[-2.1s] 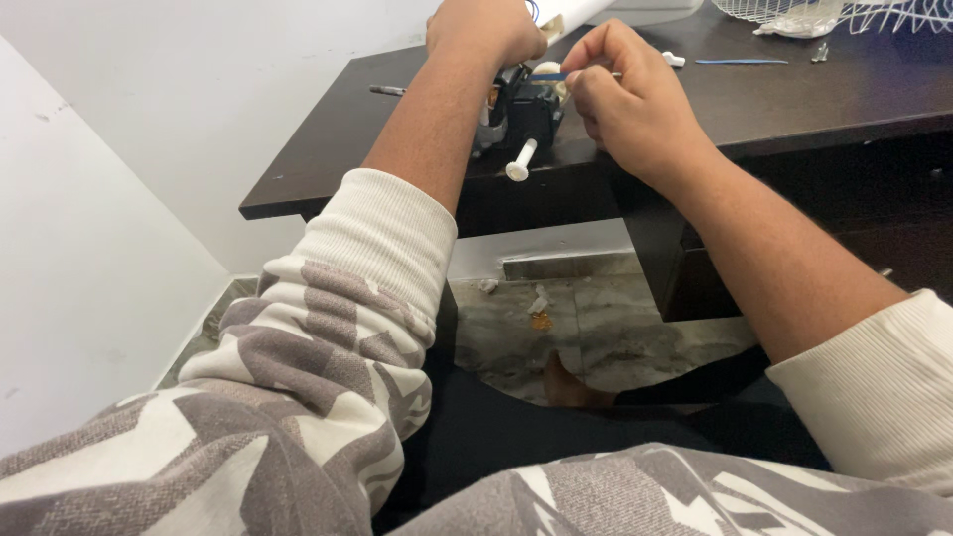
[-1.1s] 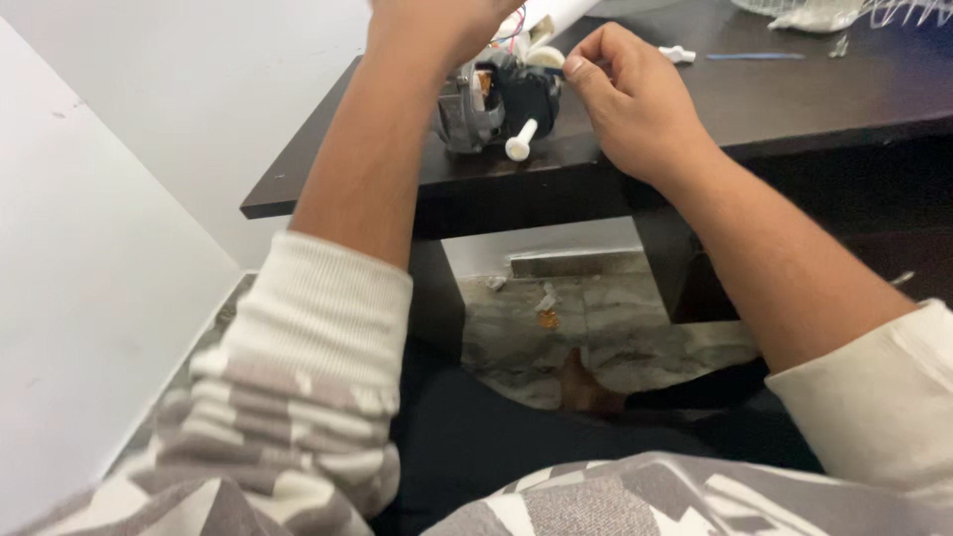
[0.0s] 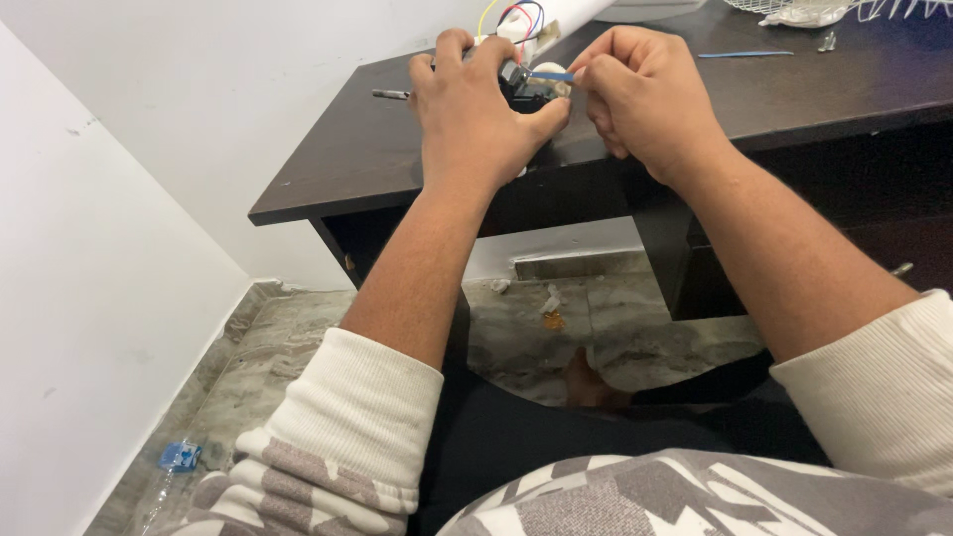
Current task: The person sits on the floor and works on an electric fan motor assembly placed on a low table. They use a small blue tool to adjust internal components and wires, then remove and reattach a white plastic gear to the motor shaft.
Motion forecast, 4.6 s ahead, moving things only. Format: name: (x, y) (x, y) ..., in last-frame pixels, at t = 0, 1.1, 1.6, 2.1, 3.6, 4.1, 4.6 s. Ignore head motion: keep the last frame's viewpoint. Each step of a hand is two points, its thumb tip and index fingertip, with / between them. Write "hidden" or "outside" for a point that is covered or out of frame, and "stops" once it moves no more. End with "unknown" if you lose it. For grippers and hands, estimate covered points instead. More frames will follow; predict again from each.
right hand: (586, 68)/(576, 82) (568, 63)/(567, 70) (580, 50)/(572, 94) (579, 50)/(573, 95) (563, 74)/(567, 95) (562, 79)/(573, 88) (577, 59)/(577, 87)

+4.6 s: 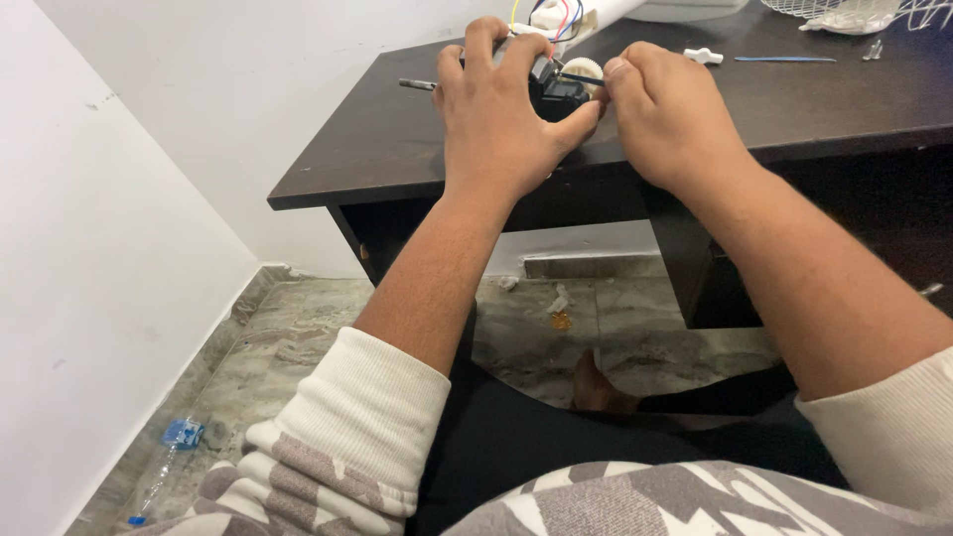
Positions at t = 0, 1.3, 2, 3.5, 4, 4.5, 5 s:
left hand: (585, 112)/(542, 52) (590, 118)/(555, 55) (588, 118)/(552, 58) (586, 114)/(559, 65) stops
right hand: (610, 59)/(607, 88) (607, 79)/(613, 79) (614, 83)/(620, 80) (593, 73)/(604, 92) (614, 49)/(609, 94) (608, 69)/(605, 101) (606, 55)/(608, 102)

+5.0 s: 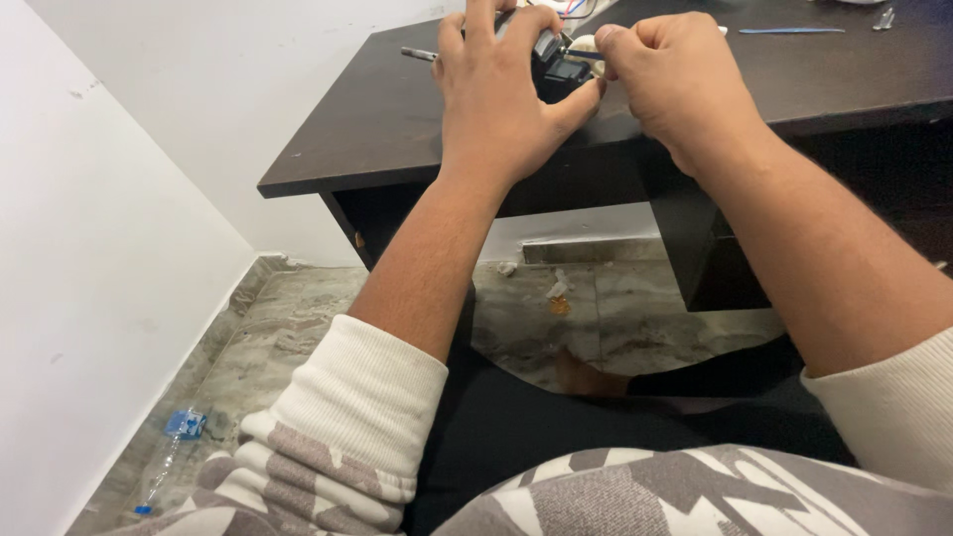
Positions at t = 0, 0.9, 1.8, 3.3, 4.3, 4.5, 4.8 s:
right hand: (605, 30)/(607, 81) (616, 59)/(610, 55) (625, 39)/(609, 57) (614, 40)/(623, 56) (618, 38)/(615, 53) (621, 51)/(608, 51) (629, 56)/(609, 56)

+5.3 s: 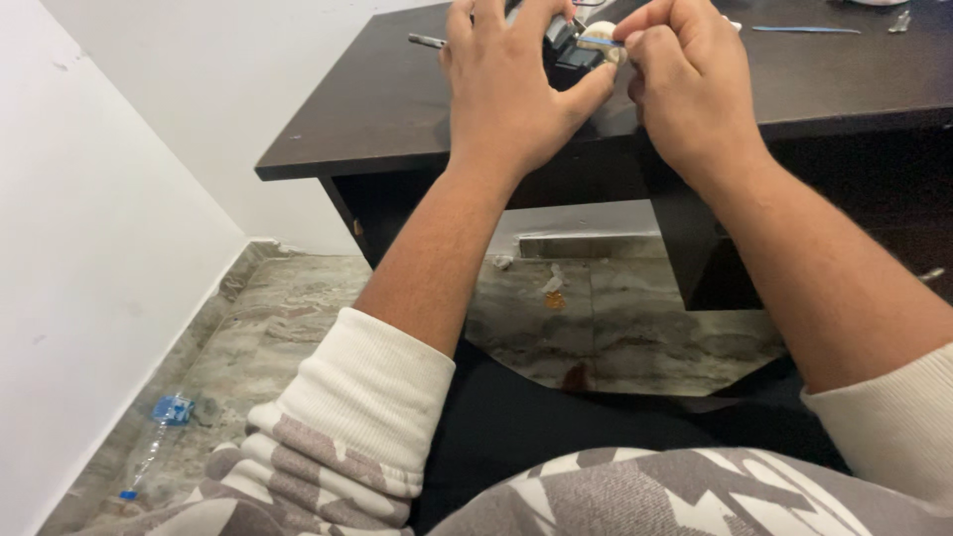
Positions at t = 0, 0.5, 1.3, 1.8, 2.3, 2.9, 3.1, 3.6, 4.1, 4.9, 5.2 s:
left hand: (599, 76)/(562, 20) (594, 78)/(561, 28) (594, 81)/(560, 29) (590, 80)/(560, 24) (593, 75)/(559, 20) (591, 78)/(557, 27) (590, 83)/(557, 26) (587, 85)/(557, 32) (590, 84)/(555, 30) (616, 93)/(553, 19) (619, 87)/(554, 20)
right hand: (637, 37)/(624, 41) (632, 49)/(626, 48) (637, 43)/(626, 40) (618, 47)/(611, 45) (640, 33)/(610, 41) (625, 55)/(625, 55) (618, 48)/(621, 48) (625, 56)/(610, 53) (619, 57)/(615, 53) (626, 52)/(609, 52) (633, 54)/(609, 50)

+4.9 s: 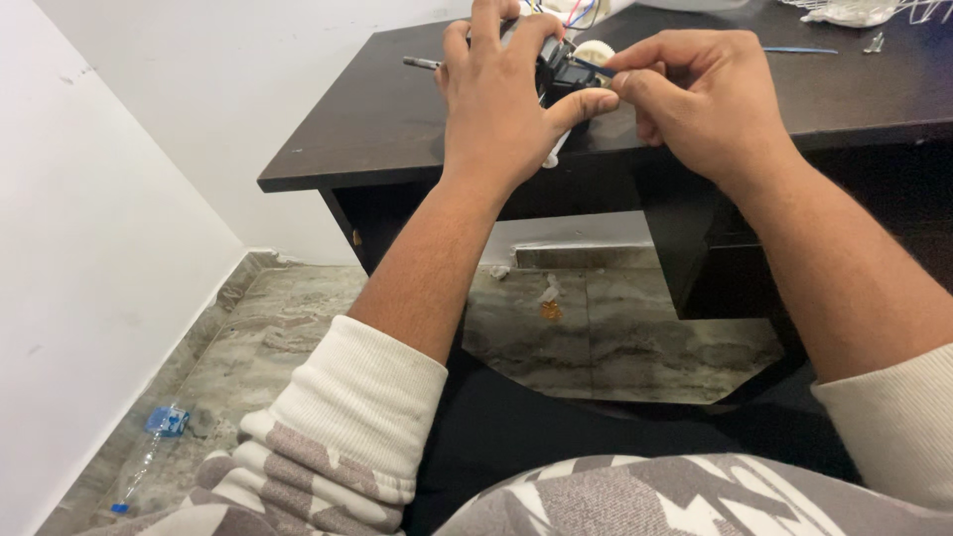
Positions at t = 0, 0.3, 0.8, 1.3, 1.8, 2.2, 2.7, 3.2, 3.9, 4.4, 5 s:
blue screwdriver tool: (599, 69) (606, 72) (604, 61) (602, 69) (598, 75) (660, 23) hidden hidden hidden hidden hidden
fan motor assembly: (538, 76) (540, 81) (541, 79) (540, 83) (539, 79) (537, 78) (539, 80) (548, 87) (556, 98) (555, 101) (542, 108)
left hand: (617, 113)/(556, 41) (620, 107)/(557, 43) (610, 100)/(555, 45) (624, 100)/(556, 43) (613, 100)/(545, 36) (611, 101)/(542, 38) (612, 103)/(544, 32) (605, 111)/(550, 41) (537, 37)/(542, 25) (537, 43)/(547, 53) (530, 49)/(545, 62)
right hand: (627, 74)/(609, 74) (633, 76)/(610, 71) (625, 65)/(609, 61) (634, 53)/(629, 69) (615, 84)/(620, 74) (676, 45)/(657, 40) (627, 69)/(629, 61) (598, 67)/(592, 53) (602, 67)/(608, 63) (601, 73)/(595, 59) (586, 67)/(586, 61)

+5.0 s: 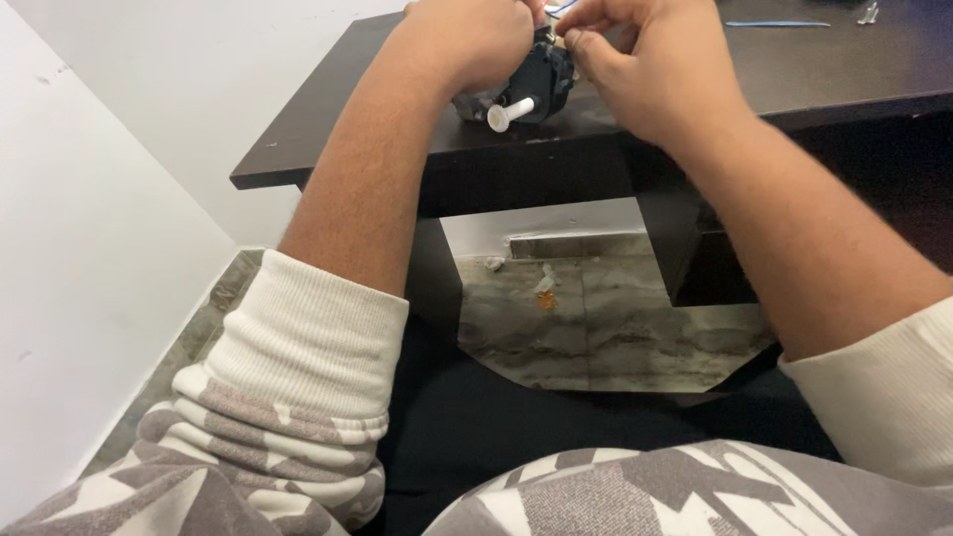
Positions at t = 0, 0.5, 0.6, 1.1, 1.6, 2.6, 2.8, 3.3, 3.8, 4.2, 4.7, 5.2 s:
fan motor assembly: (517, 77) (513, 79) (513, 78) (519, 76) (517, 73) (526, 68) (531, 58) (527, 23) stops
left hand: (510, 22)/(527, 36) (519, 21)/(508, 48) (516, 21)/(508, 51) (520, 2)/(524, 17) (509, 3)/(520, 24) (516, 16)/(528, 26) (514, 14)/(526, 22) (502, 0)/outside (645, 342)/(640, 342) (596, 304)/(581, 314) (598, 345)/(549, 373) (686, 106)/(638, 105)
right hand: (566, 37)/(566, 31) (553, 26)/(578, 34) (553, 25)/(578, 42) (531, 15)/(567, 51) outside/(700, 2) (865, 38)/(890, 23) (897, 21)/outside (885, 46)/(888, 36) (857, 62)/(848, 28) (848, 50)/(843, 24) (895, 63)/(893, 32) (845, 79)/(851, 67)

